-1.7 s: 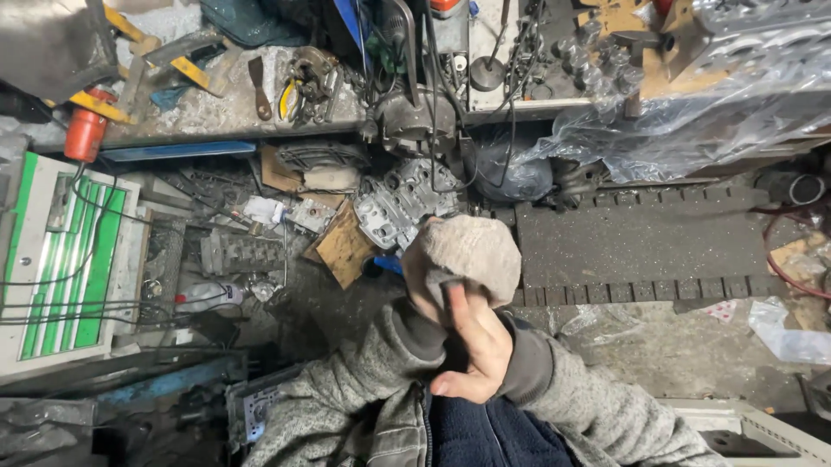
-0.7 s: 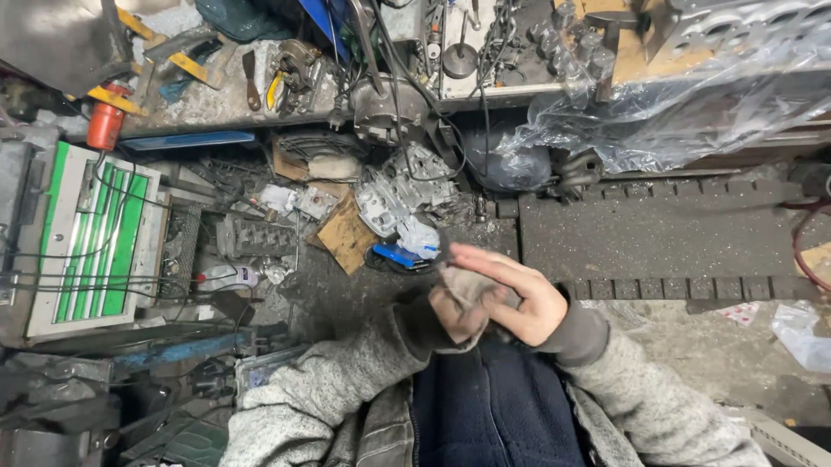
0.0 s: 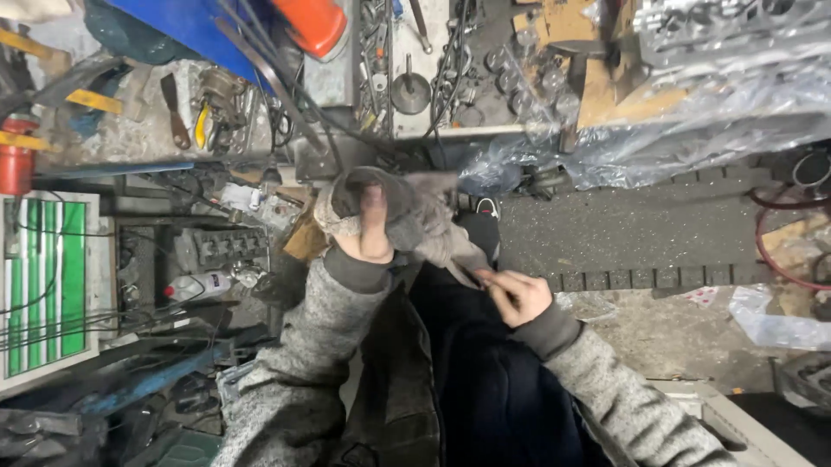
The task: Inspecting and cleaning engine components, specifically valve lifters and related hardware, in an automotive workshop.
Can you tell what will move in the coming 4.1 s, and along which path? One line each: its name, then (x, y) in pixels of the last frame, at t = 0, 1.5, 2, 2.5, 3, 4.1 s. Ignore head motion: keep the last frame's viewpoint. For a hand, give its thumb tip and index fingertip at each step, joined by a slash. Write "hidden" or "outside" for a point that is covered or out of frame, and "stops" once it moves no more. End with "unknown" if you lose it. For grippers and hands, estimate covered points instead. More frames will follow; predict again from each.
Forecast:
grey-beige cloth rag: (403, 218) (391, 199) (365, 158) (256, 195) (260, 190) (331, 203)
clear plastic tray of valve lifters: (525, 78) (442, 133) (416, 157) (332, 204) (334, 238) (352, 250)
left hand: (377, 191)/(380, 177) (433, 199)/(421, 187) (407, 162)/(395, 152) (294, 188)/(295, 164) (309, 208)/(304, 187) (352, 217)/(371, 199)
right hand: (490, 283)/(477, 270) (462, 169)/(472, 146) (414, 146)/(421, 129) (344, 200)/(353, 157) (353, 241)/(366, 230) (360, 282)/(344, 276)

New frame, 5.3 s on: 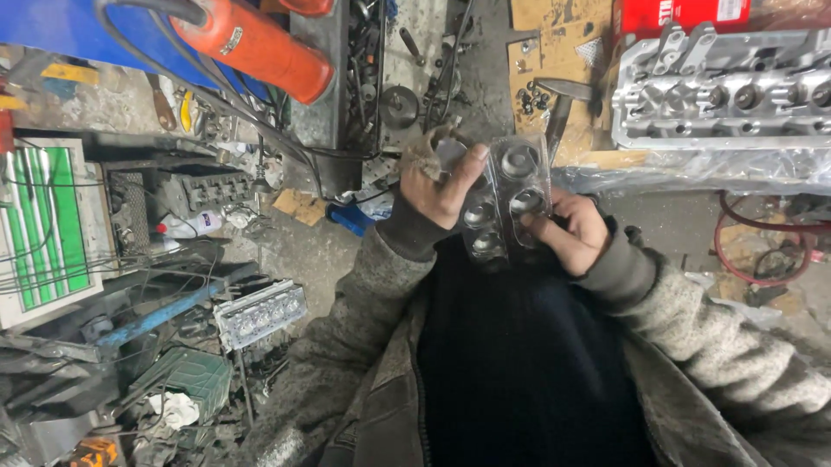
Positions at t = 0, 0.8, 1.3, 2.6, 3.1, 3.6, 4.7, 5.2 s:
grey-beige cloth rag: (432, 149) (451, 163) (472, 131) (449, 133) (478, 151) (468, 142) (443, 133) (463, 149)
clear plastic tray of valve lifters: (504, 201) (502, 207) (500, 215) (492, 217) (483, 220) (481, 215) (491, 207) (483, 213)
left hand: (479, 168)/(496, 160) (478, 177)/(493, 152) (488, 159)/(492, 127) (520, 154)/(532, 148) (505, 163)/(518, 164) (504, 152)/(503, 150) (489, 141)/(503, 132) (489, 194)/(489, 172)
right hand: (527, 223)/(514, 212) (524, 227)/(515, 217) (525, 227)/(511, 208) (499, 242)/(493, 240) (488, 250)/(483, 247) (495, 248)/(487, 239) (493, 245)/(494, 239) (501, 243)/(492, 219)

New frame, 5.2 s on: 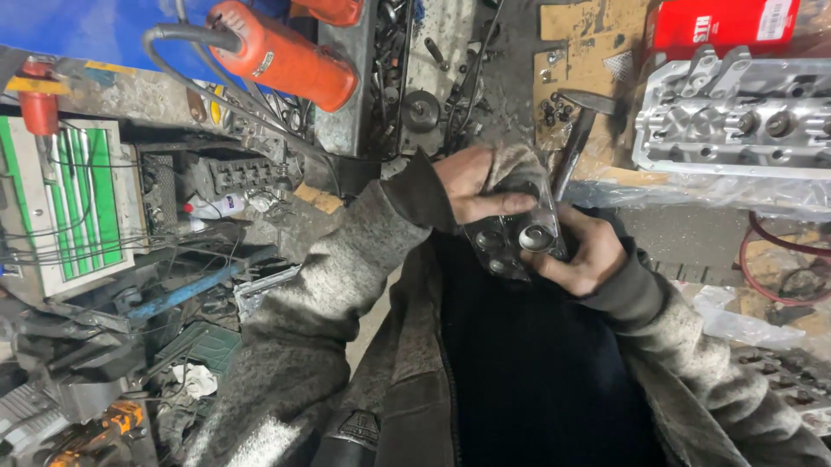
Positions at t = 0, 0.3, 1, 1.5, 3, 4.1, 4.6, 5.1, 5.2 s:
grey-beige cloth rag: (509, 162) (502, 177) (500, 182) (501, 187) (496, 200) (228, 338) outside outside outside
clear plastic tray of valve lifters: (517, 227) (523, 237) (525, 240) (536, 242) (542, 259) (234, 246) outside outside outside
wooden-handled putty knife: (196, 104) (196, 104) (196, 104) (196, 104) (196, 104) (196, 104) (196, 104) (78, 115) (91, 115)
left hand: (529, 211)/(530, 188) (535, 205)/(533, 186) (535, 214)/(525, 198) (542, 219)/(529, 216) (517, 248)/(523, 224) (236, 322)/(225, 312) outside outside outside
right hand: (529, 260)/(522, 233) (521, 247)/(565, 209) (564, 261)/(564, 222) (574, 244)/(581, 218) (543, 276)/(551, 233) (333, 274)/(305, 291) (249, 312)/(246, 314) (139, 137)/(153, 123) (138, 128)/(146, 98)

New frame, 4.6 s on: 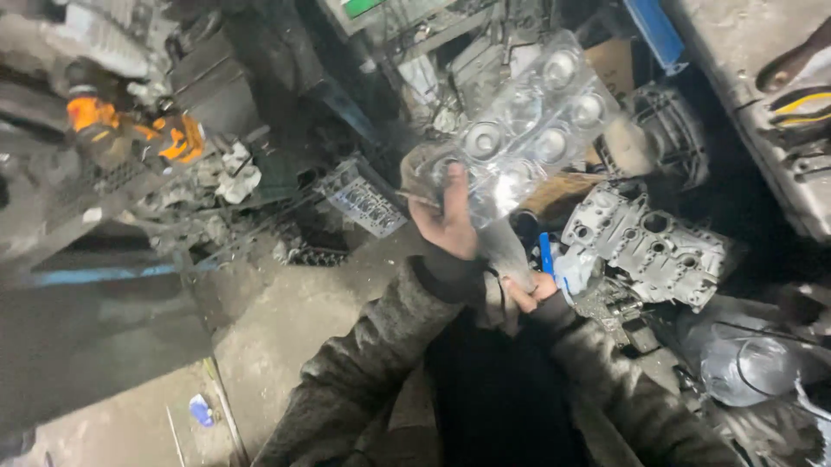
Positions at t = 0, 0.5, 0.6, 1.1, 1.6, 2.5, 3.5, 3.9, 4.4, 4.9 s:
grey-beige cloth rag: (423, 171) (338, 9) outside outside outside outside outside outside outside outside
clear plastic tray of valve lifters: (522, 136) (404, 30) (391, 17) (318, 14) (326, 24) (318, 13) (312, 11) (322, 21) (325, 22) (322, 16)
wooden-handled putty knife: (802, 54) outside outside outside outside outside (346, 49) outside outside outside
left hand: (453, 171)/(439, 154) (358, 24)/(365, 4) (345, 2)/outside outside outside outside outside outside outside outside
right hand: (504, 283)/(495, 278) (625, 87)/(653, 91) (624, 74)/(671, 65) (428, 124)/(437, 117) (308, 91)/(332, 88) (331, 112)/(351, 105) (380, 155)/(389, 164) (309, 107)/(326, 112) (312, 90)/(327, 92) (322, 83)/(331, 84)

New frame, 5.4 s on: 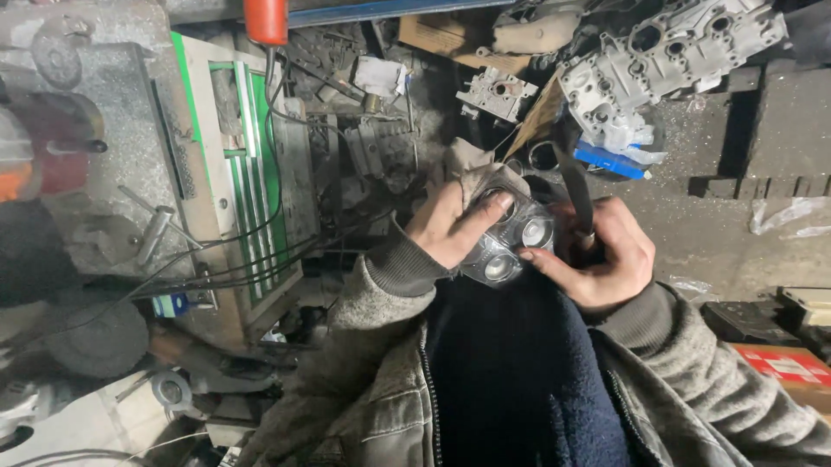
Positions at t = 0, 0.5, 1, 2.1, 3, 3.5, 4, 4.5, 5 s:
grey-beige cloth rag: (478, 171) (468, 189) (484, 204) (729, 267) outside outside outside outside outside
clear plastic tray of valve lifters: (510, 233) (512, 242) (510, 266) (732, 315) outside outside outside outside outside
wooden-handled putty knife: (579, 201) (563, 211) (577, 249) (772, 311) outside outside outside outside outside
shiny cylindrical valve lifter: hidden hidden hidden (763, 320) outside outside outside outside outside
left hand: (497, 218)/(505, 191) (493, 211)/(509, 195) (515, 277)/(518, 241) (717, 298)/(716, 283) outside outside outside outside outside
right hand: (526, 253)/(564, 212) (519, 255)/(547, 201) (561, 266)/(559, 248) (753, 325)/(765, 322) outside outside outside outside outside

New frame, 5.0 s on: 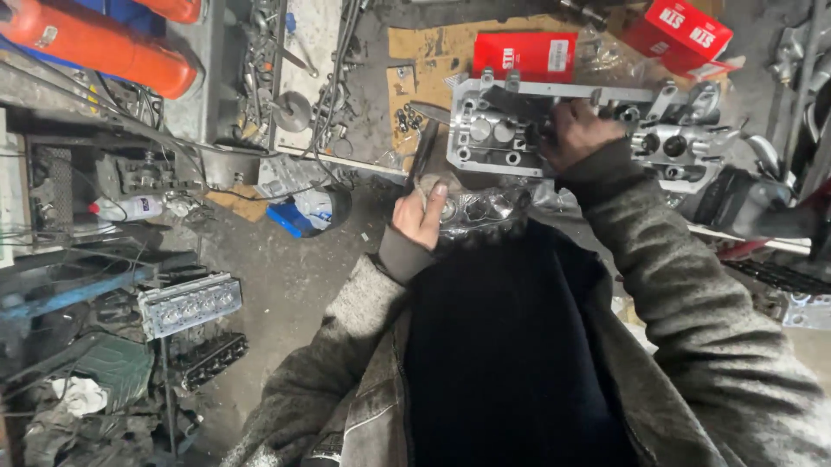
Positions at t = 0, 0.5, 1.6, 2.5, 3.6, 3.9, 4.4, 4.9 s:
grey-beige cloth rag: (435, 188) (426, 184) (462, 182) (494, 166) (511, 164) (454, 168) (472, 167) (487, 168)
clear plastic tray of valve lifters: (480, 211) (469, 205) (506, 243) (530, 212) (540, 211) (491, 210) (509, 198) (524, 198)
wooden-handled putty knife: (587, 109) (599, 102) (579, 199) (583, 198) (649, 186) (594, 212) (567, 214) (579, 223)
shiny cylindrical valve lifter: (547, 135) (548, 124) (549, 100) stops
left hand: (445, 189)/(444, 197) (434, 182)/(440, 189) (463, 198)/(468, 194) (527, 191)/(524, 193) (542, 199)/(547, 195) (463, 156)/(473, 177) (484, 164)/(492, 161) (507, 170)/(510, 153)
right hand: (539, 137)/(561, 108) (551, 139)/(563, 113) (565, 242)/(558, 236) (579, 241)/(569, 225) (642, 234)/(615, 223) (626, 229)/(587, 239) (587, 240)/(562, 261) (606, 244)/(575, 264)

